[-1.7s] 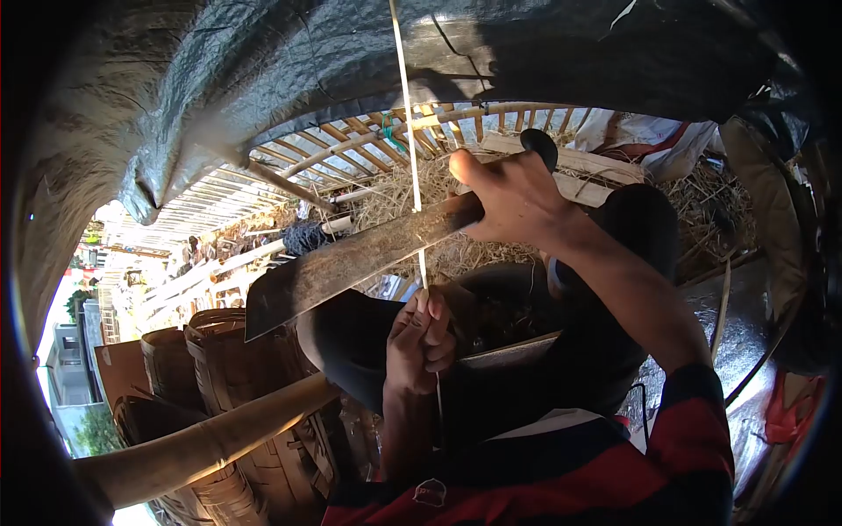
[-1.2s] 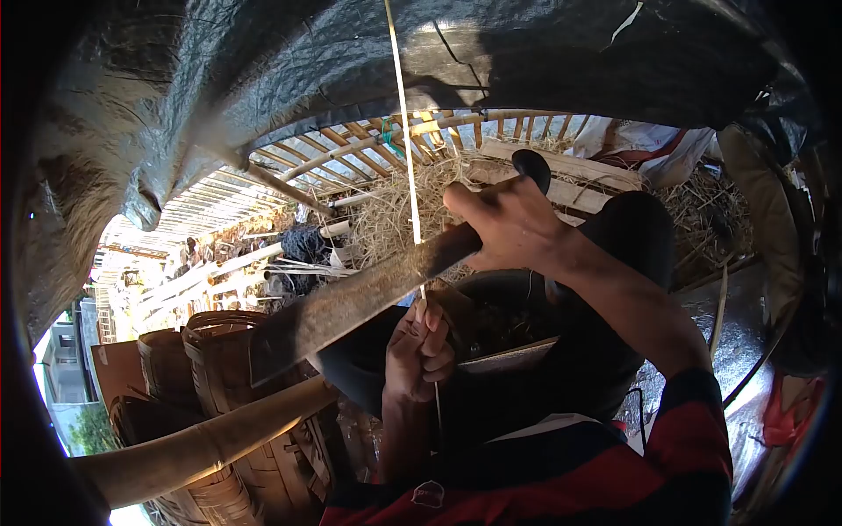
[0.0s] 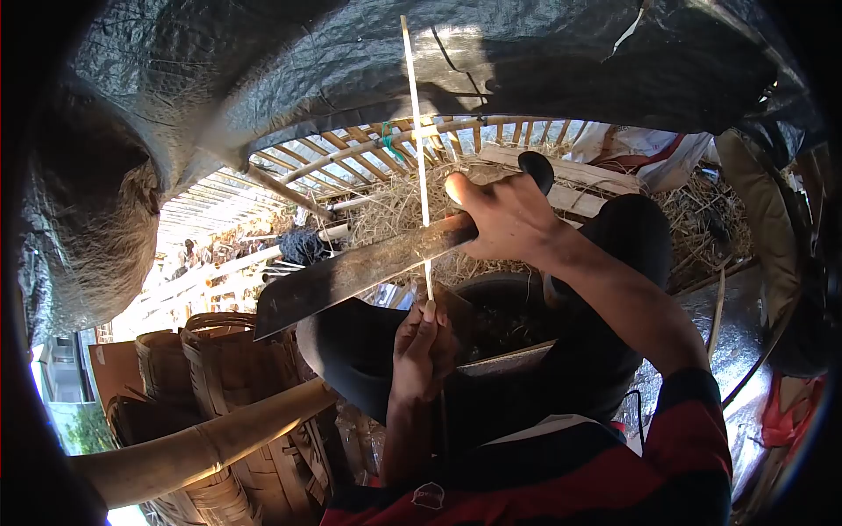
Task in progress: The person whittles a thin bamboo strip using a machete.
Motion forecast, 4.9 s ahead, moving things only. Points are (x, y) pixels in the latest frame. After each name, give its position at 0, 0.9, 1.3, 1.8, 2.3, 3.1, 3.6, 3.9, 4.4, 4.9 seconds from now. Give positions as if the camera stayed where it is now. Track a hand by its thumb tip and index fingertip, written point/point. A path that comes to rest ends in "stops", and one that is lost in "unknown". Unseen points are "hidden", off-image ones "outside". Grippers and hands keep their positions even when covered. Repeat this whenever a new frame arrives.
machete with black handle: (401, 252) (405, 278) (407, 254) (409, 278) (406, 225) (422, 54) (347, 213) (388, 235) (388, 197) (395, 189)
thin bamboo strip: (426, 226) (434, 228) (434, 231) (435, 234) (432, 241) (435, 234) (406, 196) (430, 198) (425, 210) (417, 206)
right hand: (461, 228)/(459, 184) (449, 236)/(455, 199) (457, 211)/(464, 174) (453, 229)/(468, 197) (473, 193)/(480, 154) (435, 120)/(445, 141) (438, 196)/(449, 183) (461, 197)/(463, 175) (470, 173)/(468, 152) (469, 159)/(472, 142)

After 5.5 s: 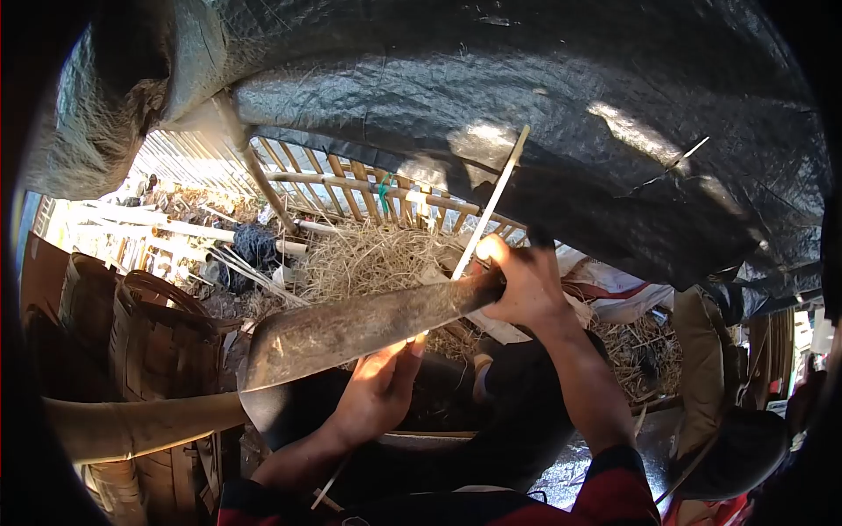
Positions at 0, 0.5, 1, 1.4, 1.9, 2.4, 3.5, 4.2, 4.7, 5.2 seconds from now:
machete with black handle: (414, 312) (443, 198) (451, 179) (460, 174) (437, 231) (451, 214) (471, 235) (470, 233) (466, 209) (486, 182)
thin bamboo strip: (438, 308) (441, 274) (433, 303) (436, 319) (436, 321) (425, 329) (444, 335) (444, 334) (440, 327) (449, 328)
left hand: (418, 352)/(419, 350) (427, 321)/(428, 319) (412, 354)/(412, 356) (410, 373)/(411, 373) (410, 379)/(409, 384) (404, 376)/(402, 376) (424, 374)/(428, 369) (426, 368)/(425, 363) (423, 362)/(423, 355) (427, 362)/(429, 360)
right hand: (476, 294)/(487, 263) (510, 223)/(520, 205) (499, 242)/(517, 234) (507, 240)/(524, 229) (502, 260)/(520, 229) (513, 244)/(530, 212) (522, 252)/(538, 229) (521, 249)/(534, 203) (514, 241)/(529, 188) (534, 225)/(532, 194)

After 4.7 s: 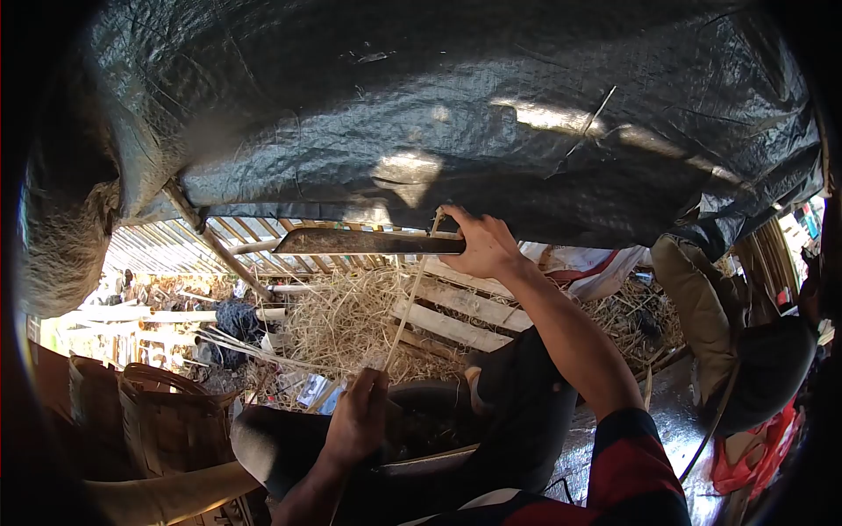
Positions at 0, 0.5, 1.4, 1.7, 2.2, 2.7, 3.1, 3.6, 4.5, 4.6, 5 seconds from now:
machete with black handle: (392, 243) (405, 213) (429, 171) (398, 204) (390, 239) (396, 222) (409, 198) (408, 194) (407, 203) (413, 193) (406, 198)
thin bamboo strip: (391, 355) (398, 354) (390, 335) (400, 341) (393, 351) stops
right hand: (443, 258)/(446, 205) (461, 238)/(451, 209) (454, 225)/(460, 212) (438, 244)/(445, 216) (428, 264)/(444, 244) (433, 257)/(441, 200) (445, 237)/(444, 196) (446, 225)/(445, 195) (449, 231)/(445, 202) (448, 225)/(448, 197) (444, 233)/(444, 200)

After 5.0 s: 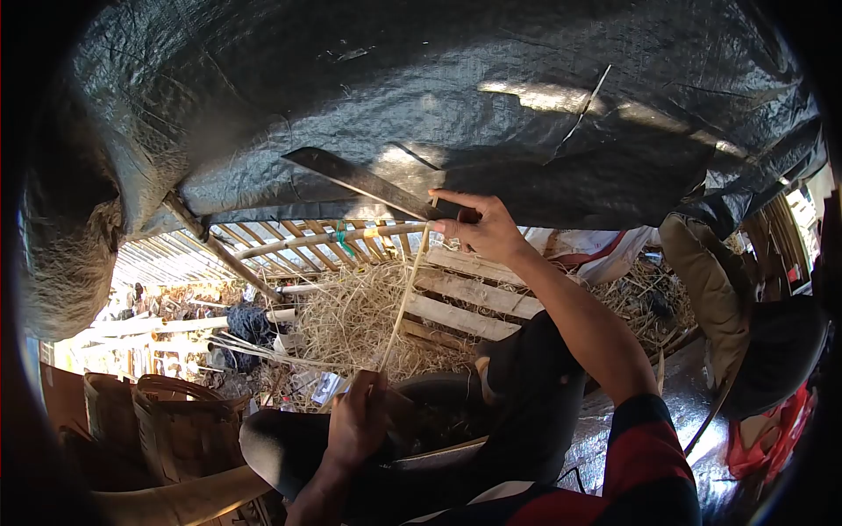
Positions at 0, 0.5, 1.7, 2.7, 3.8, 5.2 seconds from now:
thin bamboo strip: (389, 346) (384, 344) (391, 336) (389, 331) (382, 321) (375, 324)
left hand: (381, 384)/(379, 387) (379, 383)/(376, 383) (384, 376)/(381, 384) (380, 375)/(379, 374) (372, 372)/(374, 359) (370, 364)/(376, 354)
right hand: (433, 229)/(432, 194) (425, 236)/(429, 193) (434, 219)/(432, 192) (433, 211)/(431, 195) (419, 231)/(426, 208) (440, 212)/(455, 216)

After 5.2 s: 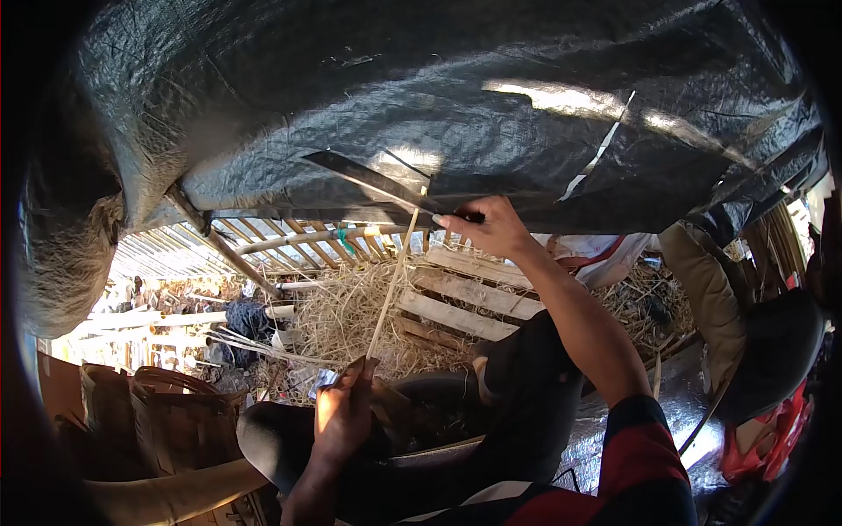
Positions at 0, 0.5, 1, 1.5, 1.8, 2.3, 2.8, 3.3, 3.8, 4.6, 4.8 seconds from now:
machete with black handle: (401, 195) (389, 209) (430, 174) (485, 298) (521, 296) (523, 301) (514, 305) (493, 294) (430, 193) (324, 364) (323, 381)
thin bamboo strip: (375, 337) (380, 340) (379, 341) (340, 349) (335, 352) (334, 360) (344, 365) (340, 358) (310, 352) (342, 341) (351, 344)
left hand: (369, 376)/(375, 366) (374, 375)/(379, 369) (369, 376)/(377, 375) (343, 364)/(342, 352) (348, 367)/(343, 351) (340, 378)/(339, 362) (347, 380)/(353, 370) (340, 374)/(353, 367) (310, 371)/(319, 364) (342, 364)/(354, 372) (349, 372)/(361, 375)
right hand: (441, 226)/(456, 228) (438, 233)/(448, 226) (454, 214)/(473, 229) (495, 301)/(502, 305) (511, 306)/(512, 305) (515, 312)/(517, 303) (522, 317)/(520, 305) (512, 300)/(512, 291) (490, 268)/(493, 242) (398, 349)/(381, 322) (396, 360)/(380, 335)

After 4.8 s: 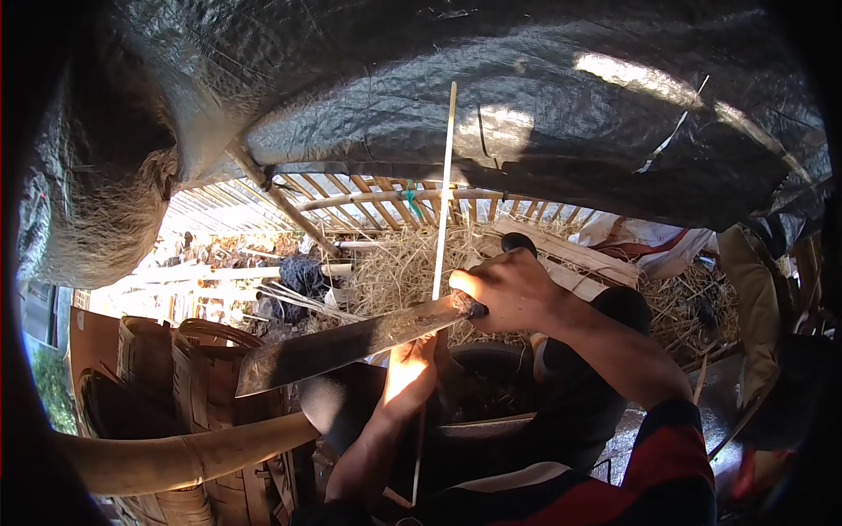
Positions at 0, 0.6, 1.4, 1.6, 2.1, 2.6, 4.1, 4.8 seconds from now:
machete with black handle: (397, 329) (419, 311) (411, 317) (416, 267) (423, 203) (419, 251) (427, 273) (436, 246)
thin bamboo strip: (435, 289) (427, 293) (423, 296) (419, 295) (424, 297) (420, 290) (428, 297) (432, 297)
left hand: (430, 319)/(441, 324) (421, 323)/(431, 338) (415, 327)/(426, 340) (407, 325)/(421, 339) (408, 333)/(421, 353) (407, 327)/(416, 350) (411, 339)/(423, 360) (415, 335)/(425, 361)
right hand: (477, 313)/(466, 284) (501, 295)/(490, 265) (487, 290)/(477, 265) (503, 260)/(488, 231) (512, 230)/(513, 211) (501, 260)/(498, 232) (507, 251)/(496, 225) (515, 240)/(511, 216)

